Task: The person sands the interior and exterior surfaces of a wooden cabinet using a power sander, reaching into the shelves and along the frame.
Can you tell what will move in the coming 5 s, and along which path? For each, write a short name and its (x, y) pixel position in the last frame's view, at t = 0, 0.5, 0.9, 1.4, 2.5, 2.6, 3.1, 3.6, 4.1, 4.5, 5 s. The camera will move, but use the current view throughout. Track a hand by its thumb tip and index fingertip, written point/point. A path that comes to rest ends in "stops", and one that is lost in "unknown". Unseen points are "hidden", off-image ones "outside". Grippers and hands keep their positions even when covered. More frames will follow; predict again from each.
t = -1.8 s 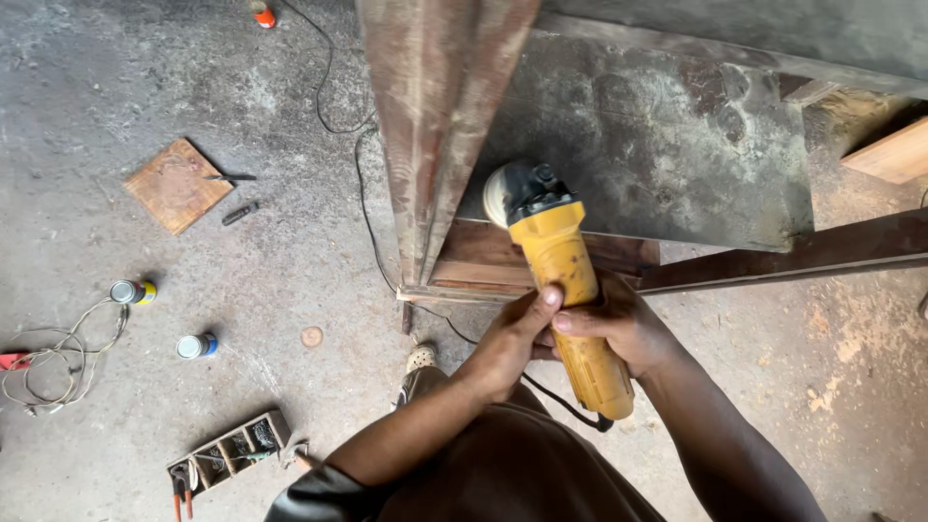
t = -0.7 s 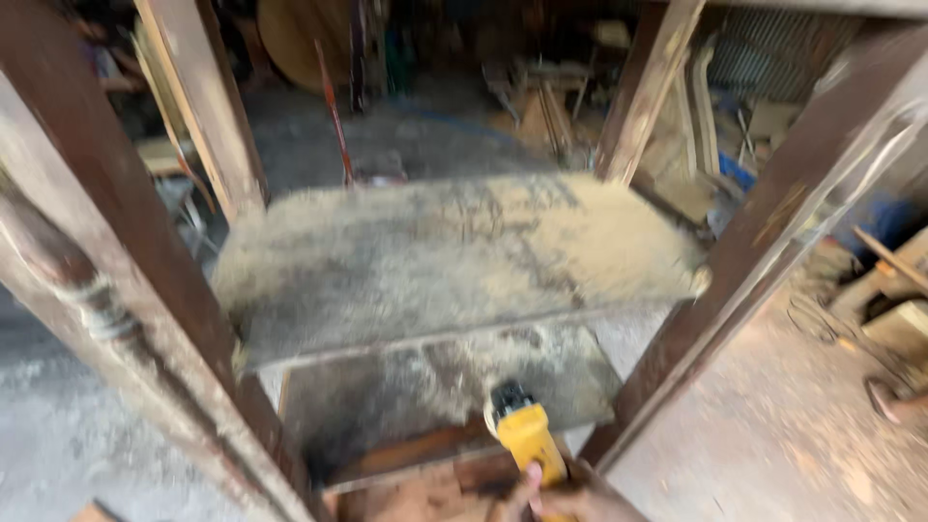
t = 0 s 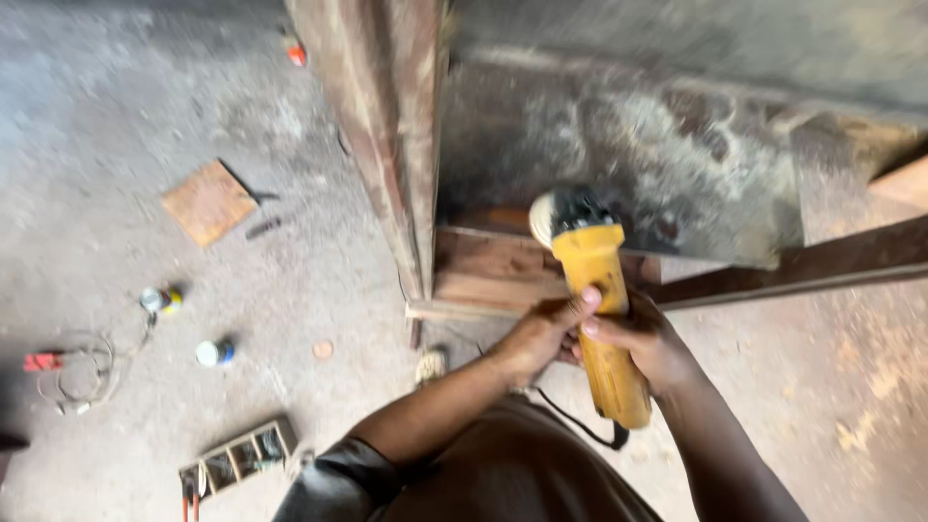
yellow corded power sander: (597, 297) (572, 297) (675, 304) (517, 295) (644, 306) (658, 307) (607, 306) (554, 295) (608, 296) (657, 297) (604, 302)
left hand: (591, 295)/(602, 330) (554, 291)/(579, 313) (665, 292)/(675, 324) (506, 294)/(535, 316) (627, 289)/(658, 312) (641, 290)/(670, 313) (603, 307)/(618, 335) (540, 289)/(574, 311) (593, 286)/(626, 318) (644, 285)/(669, 316) (601, 306)/(621, 331)
right hand: (590, 327)/(582, 303) (555, 325)/(556, 283) (646, 325)/(648, 306) (504, 328)/(508, 290) (617, 322)/(628, 298) (632, 325)/(642, 299) (593, 334)/(591, 305) (527, 321)/(540, 282) (579, 316)/(595, 286) (633, 316)/(643, 289) (591, 336)/(588, 308)

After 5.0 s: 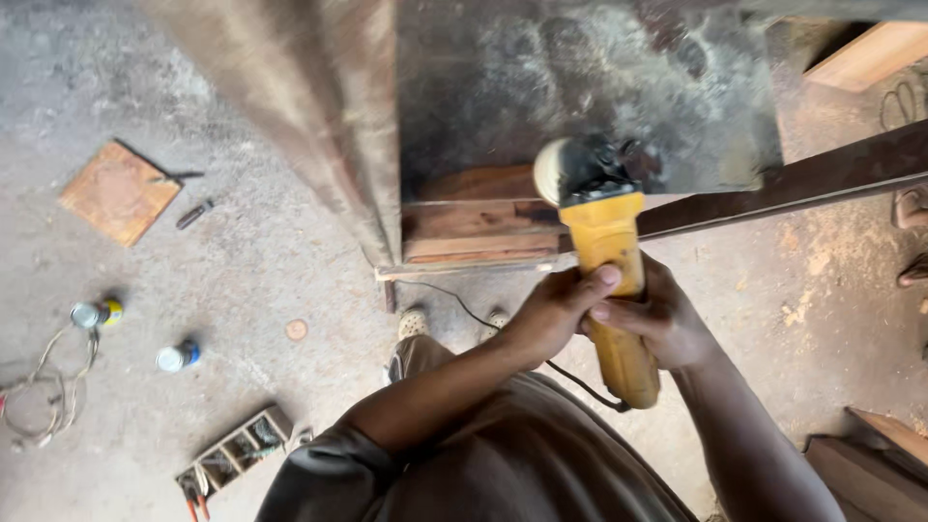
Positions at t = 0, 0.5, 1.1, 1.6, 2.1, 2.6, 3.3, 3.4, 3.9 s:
yellow corded power sander: (609, 265) (525, 247) (686, 240) (704, 221) (697, 218) (689, 219) (697, 209) (698, 223) (719, 226)
left hand: (611, 274)/(624, 289) (511, 247)/(536, 254) (682, 231)/(686, 255) (706, 215)/(704, 247) (697, 211)/(694, 240) (691, 209)/(690, 237) (698, 200)/(693, 230) (703, 210)/(699, 235) (723, 218)/(718, 232)
right hand: (601, 306)/(591, 273) (509, 296)/(506, 234) (666, 266)/(663, 238) (684, 249)/(680, 222) (682, 243)/(676, 213) (675, 243)/(668, 215) (676, 238)/(670, 219) (680, 245)/(671, 219) (700, 253)/(694, 230)

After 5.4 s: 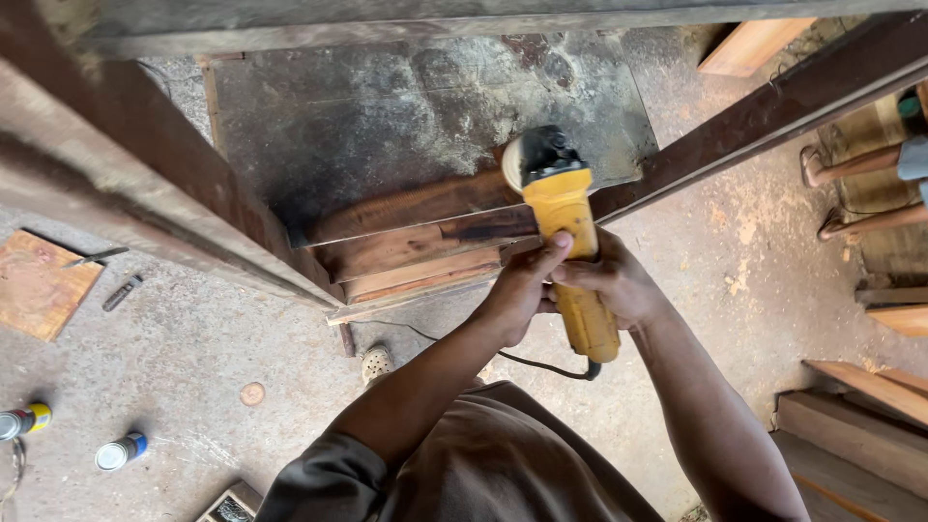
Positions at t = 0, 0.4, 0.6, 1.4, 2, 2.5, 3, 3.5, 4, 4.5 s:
yellow corded power sander: (568, 241) (595, 215) (535, 241) (453, 245) (563, 188) (455, 243) (545, 207) (548, 222) (412, 241) (528, 171)
left hand: (563, 237)/(579, 252) (581, 208)/(597, 218) (530, 238)/(545, 252) (438, 241)/(472, 247) (549, 179)/(575, 197) (447, 250)/(476, 248) (528, 203)/(560, 213) (545, 222)/(566, 236) (389, 243)/(438, 238) (507, 165)/(543, 173)
right hand: (564, 268)/(561, 232) (576, 241)/(574, 215) (533, 267)/(528, 226) (446, 284)/(454, 231) (551, 211)/(550, 184) (461, 279)/(450, 241) (532, 242)/(531, 203) (544, 255)/(530, 229) (412, 280)/(400, 247) (518, 206)/(516, 179)

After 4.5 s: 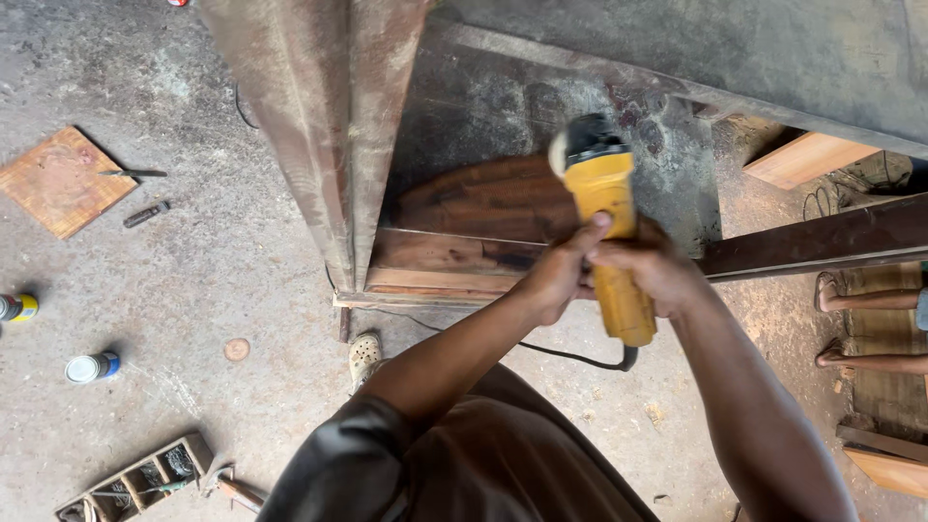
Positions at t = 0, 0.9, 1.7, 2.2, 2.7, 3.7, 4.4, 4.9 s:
yellow corded power sander: (608, 226) (551, 249) (582, 249) (476, 253) (521, 203) (493, 237) (605, 175) (498, 233)
left hand: (595, 215)/(617, 232) (537, 244)/(567, 257) (580, 246)/(590, 265) (459, 250)/(493, 254) (508, 198)/(543, 204) (488, 238)/(513, 246) (592, 165)/(611, 189) (490, 237)/(515, 249)
right hand: (592, 255)/(590, 229) (539, 281)/(533, 244) (575, 279)/(565, 254) (470, 288)/(455, 249) (515, 237)/(508, 207) (497, 277)/(483, 240) (584, 205)/(587, 182) (502, 276)/(494, 243)

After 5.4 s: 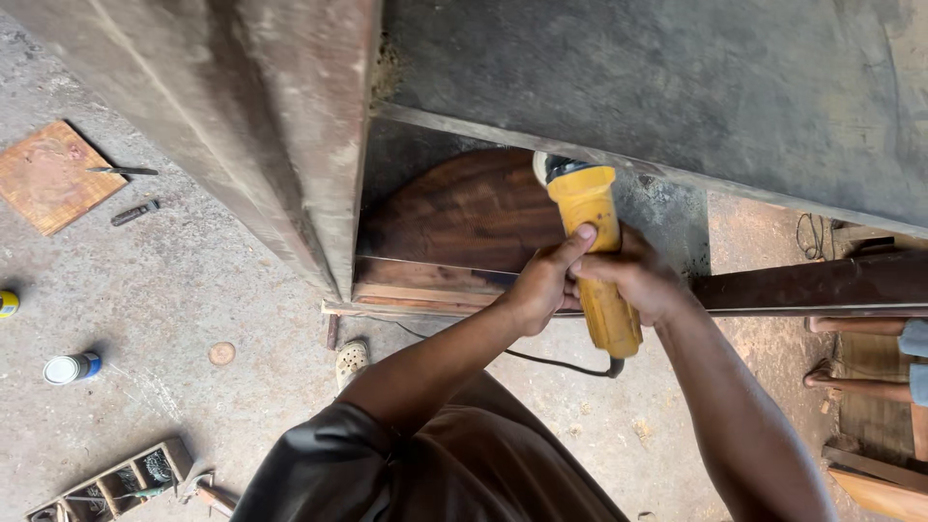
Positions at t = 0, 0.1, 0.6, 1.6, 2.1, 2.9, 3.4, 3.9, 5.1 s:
yellow corded power sander: (594, 239) (607, 232) (479, 273) (574, 251) (437, 326) (442, 339) (425, 341) (463, 325) (672, 356)
left hand: (584, 228)/(605, 250) (596, 218)/(614, 238) (473, 281)/(495, 289) (565, 247)/(572, 278) (418, 331)/(458, 337) (413, 333)/(449, 357) (395, 334)/(433, 358) (437, 318)/(471, 335) (679, 340)/(654, 343)
right hand: (579, 264)/(582, 231) (591, 253)/(592, 225) (483, 317)/(468, 274) (560, 281)/(553, 251) (423, 373)/(418, 322) (421, 382)/(420, 339) (398, 380)/(406, 338) (435, 357)/(447, 318) (675, 367)/(664, 340)

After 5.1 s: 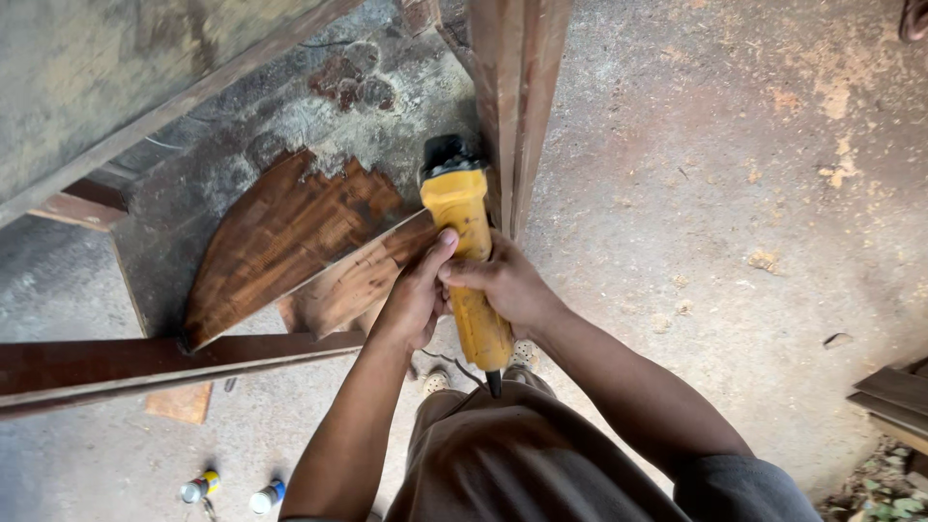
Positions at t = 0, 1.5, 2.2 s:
yellow corded power sander: (467, 251) (354, 332) (475, 242)
left hand: (451, 236)/(471, 244) (333, 321)/(367, 307) (456, 223)/(469, 221)
right hand: (448, 267)/(448, 243) (329, 362)/(334, 326) (461, 262)/(457, 236)

